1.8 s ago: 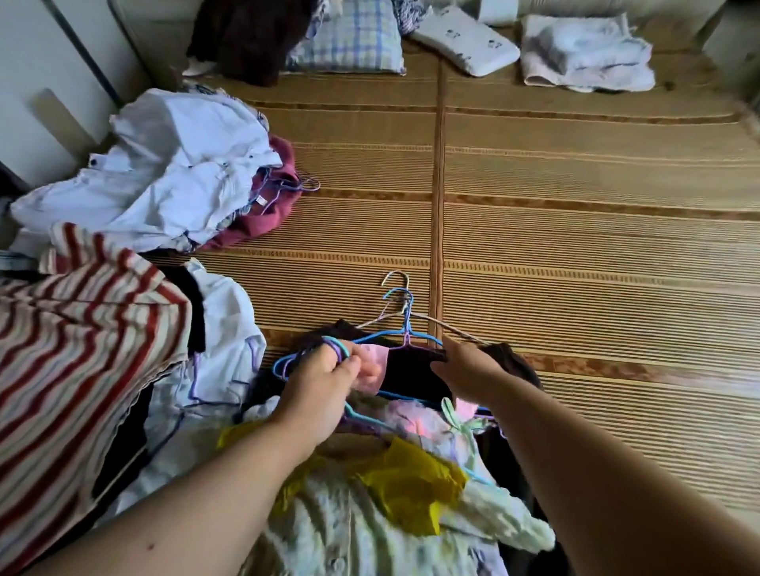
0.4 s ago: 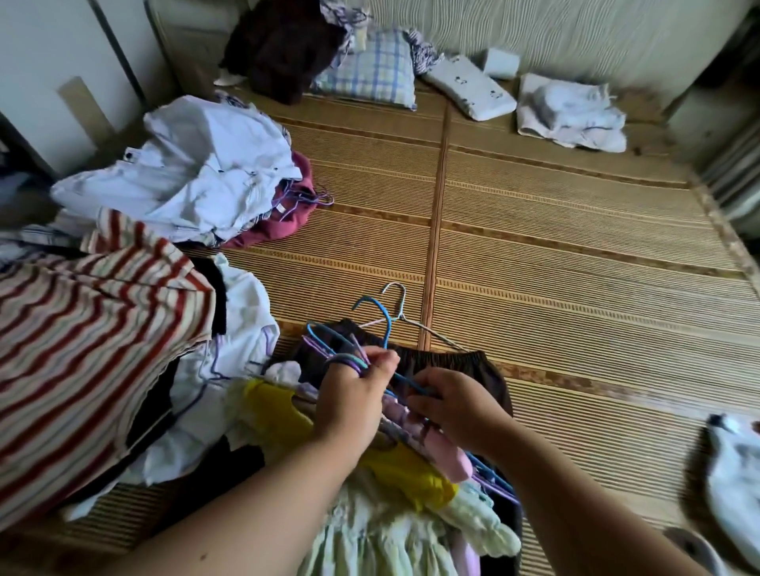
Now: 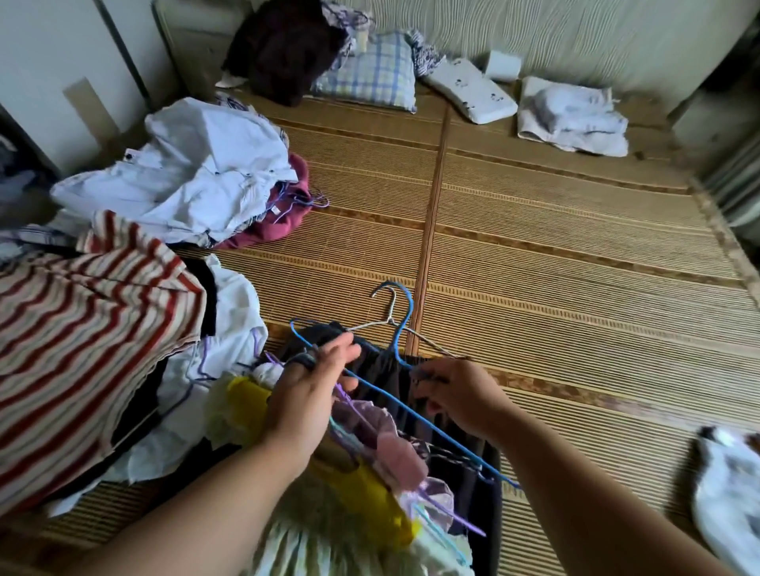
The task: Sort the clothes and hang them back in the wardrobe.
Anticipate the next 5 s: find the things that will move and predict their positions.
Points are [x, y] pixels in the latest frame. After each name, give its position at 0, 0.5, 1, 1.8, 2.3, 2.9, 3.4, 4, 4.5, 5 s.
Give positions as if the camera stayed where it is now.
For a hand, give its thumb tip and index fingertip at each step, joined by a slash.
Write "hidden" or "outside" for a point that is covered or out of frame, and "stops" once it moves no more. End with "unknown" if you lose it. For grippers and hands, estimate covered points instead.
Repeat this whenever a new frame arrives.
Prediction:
bunch of clothes on hangers with yellow-collared floral dress: [356, 493] [376, 445] [390, 432] outside hidden hidden hidden hidden hidden hidden
black skirt on silver hanger: [445, 457] [441, 403] [445, 409] [492, 450] hidden hidden hidden hidden hidden hidden
left hand: [347, 340]/[364, 337] [366, 323]/[381, 337] [412, 326]/[422, 342] [273, 261]/[278, 222] unknown
right hand: [418, 384]/[409, 379] [420, 340]/[420, 327] [425, 356]/[428, 361] [462, 354]/[468, 346] unknown

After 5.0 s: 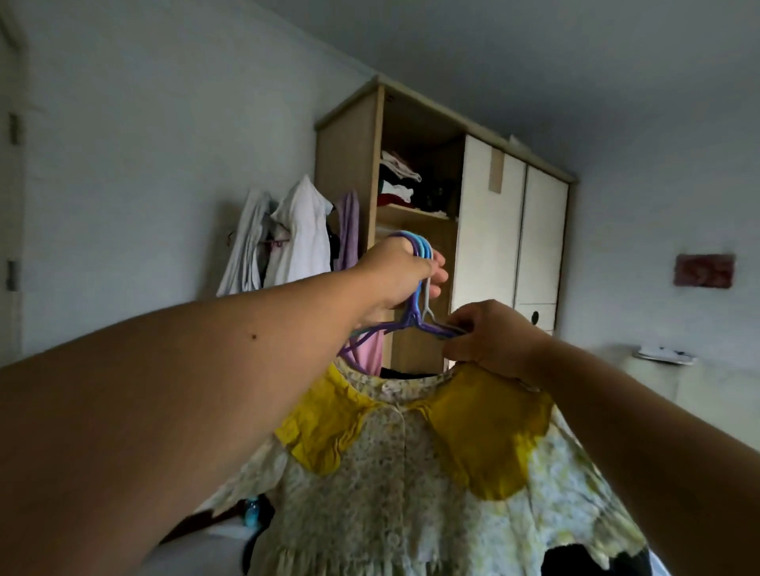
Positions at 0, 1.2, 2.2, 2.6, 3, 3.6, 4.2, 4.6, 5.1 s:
bunch of clothes on hangers with yellow-collared floral dress: [410, 469] [359, 339] [412, 317] [429, 308] [428, 300] [425, 284] [416, 268] [409, 259] [405, 263]
black skirt on silver hanger: [582, 562] hidden hidden [467, 315] hidden hidden hidden hidden hidden
left hand: [431, 260]/[443, 262] [356, 295]/[360, 296] [431, 266]/[435, 268] [440, 264]/[443, 263] [437, 259]/[439, 260] [431, 246]/[432, 248] [422, 233]/[419, 231] [417, 231]/[413, 225] [412, 239]/[406, 234]
right hand: [439, 347]/[437, 342] [377, 301]/[374, 295] [424, 295]/[429, 287] [444, 299]/[447, 288] [442, 289]/[441, 282] [433, 265]/[435, 268] [425, 247]/[426, 249] [418, 241]/[419, 243] [413, 254]/[413, 252]

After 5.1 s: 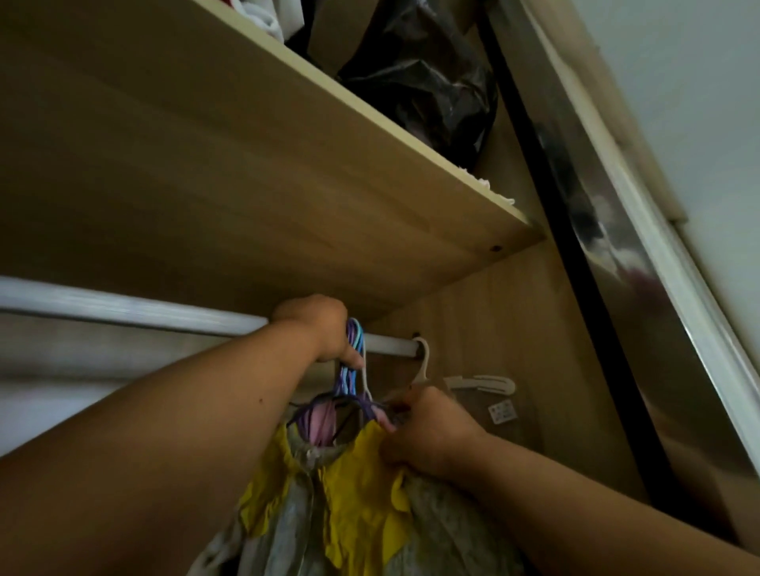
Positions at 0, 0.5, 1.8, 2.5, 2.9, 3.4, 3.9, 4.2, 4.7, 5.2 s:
bunch of clothes on hangers with yellow-collared floral dress: [344, 499] [343, 528] [360, 568] outside stops
black skirt on silver hanger: hidden [496, 573] outside outside stops
left hand: [366, 361]/[336, 340] [346, 371]/[341, 321] [364, 375]/[339, 332] outside/[737, 307] unknown
right hand: [379, 436]/[380, 426] [395, 410]/[390, 417] [415, 410]/[424, 412] outside unknown

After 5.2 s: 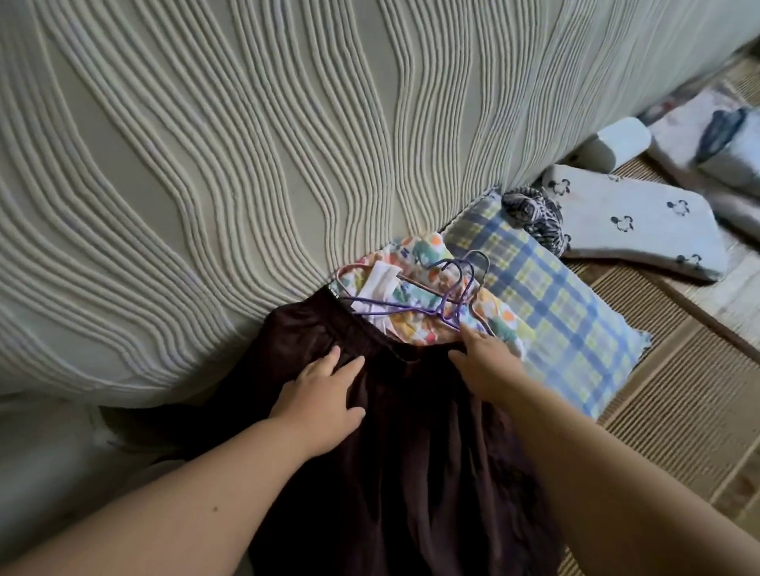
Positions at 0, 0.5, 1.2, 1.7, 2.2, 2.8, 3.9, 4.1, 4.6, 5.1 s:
dark maroon skirt on purple hanger: [404, 451] [403, 444] outside hidden hidden hidden hidden hidden hidden hidden
left hand: [364, 404]/[362, 348] [361, 388]/[359, 342] outside unknown
right hand: [449, 351]/[457, 326] [464, 331]/[462, 329] unknown

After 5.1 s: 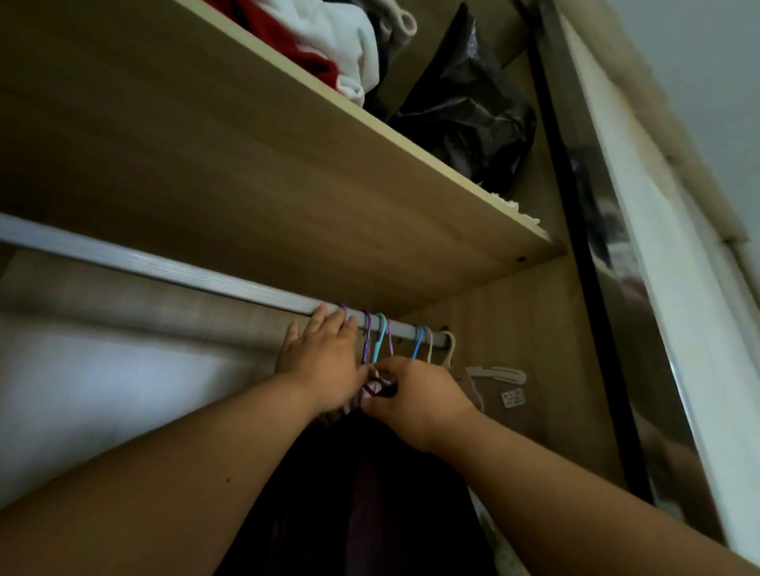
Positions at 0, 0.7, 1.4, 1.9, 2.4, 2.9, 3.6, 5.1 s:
dark maroon skirt on purple hanger: [362, 499] outside stops
left hand: [375, 357]/[354, 305] outside unknown
right hand: [365, 397]/[366, 379] outside unknown

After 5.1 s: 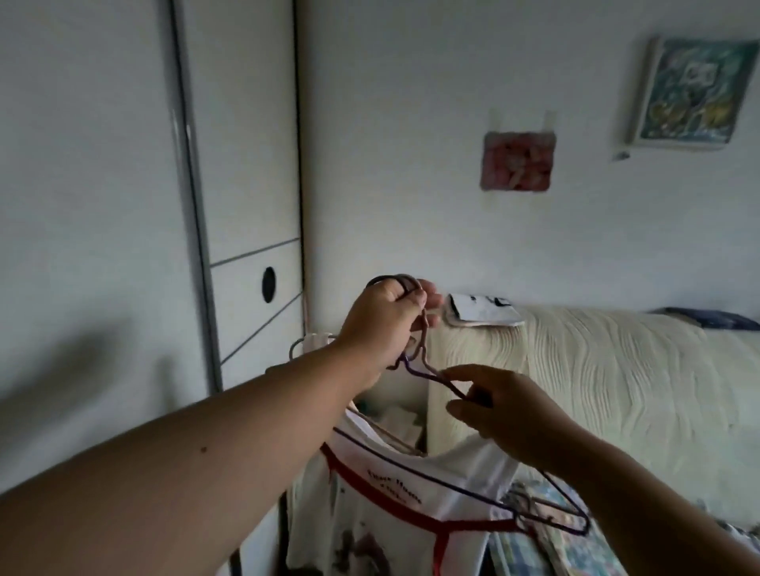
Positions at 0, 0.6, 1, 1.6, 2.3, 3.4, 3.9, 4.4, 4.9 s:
white red-trimmed tank tops on hangers: [398, 505] outside hidden hidden hidden hidden hidden hidden hidden

